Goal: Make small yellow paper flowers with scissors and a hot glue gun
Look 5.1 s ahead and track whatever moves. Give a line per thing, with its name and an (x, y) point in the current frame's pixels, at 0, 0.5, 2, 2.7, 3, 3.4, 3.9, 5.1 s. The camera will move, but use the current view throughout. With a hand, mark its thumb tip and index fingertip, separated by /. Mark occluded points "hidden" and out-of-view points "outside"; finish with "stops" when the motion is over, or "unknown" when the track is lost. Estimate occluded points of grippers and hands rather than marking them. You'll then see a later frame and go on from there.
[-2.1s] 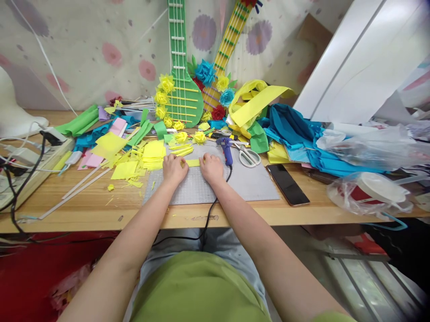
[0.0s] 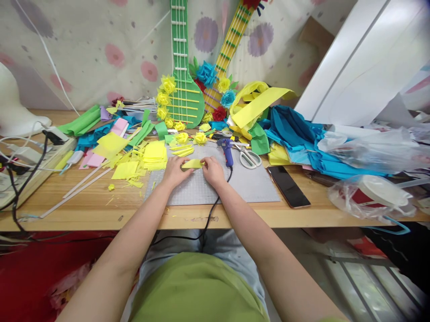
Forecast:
right hand: (205, 166)/(201, 163) (203, 168)/(197, 156) (198, 168)/(197, 170) (196, 166)/(198, 168) (198, 165)/(199, 167) (198, 165)/(200, 166) (198, 165)/(200, 166) (206, 165)/(203, 163)

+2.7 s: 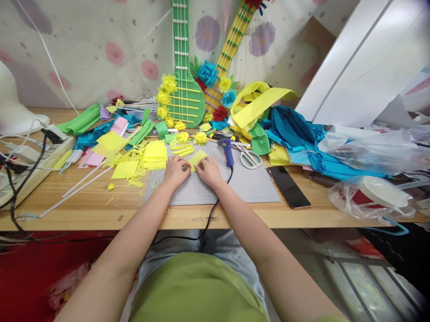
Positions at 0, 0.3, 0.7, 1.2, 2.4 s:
right hand: (196, 166)/(198, 168) (198, 165)/(200, 167) (199, 165)/(200, 166) (198, 165)/(200, 166) (207, 165)/(203, 162)

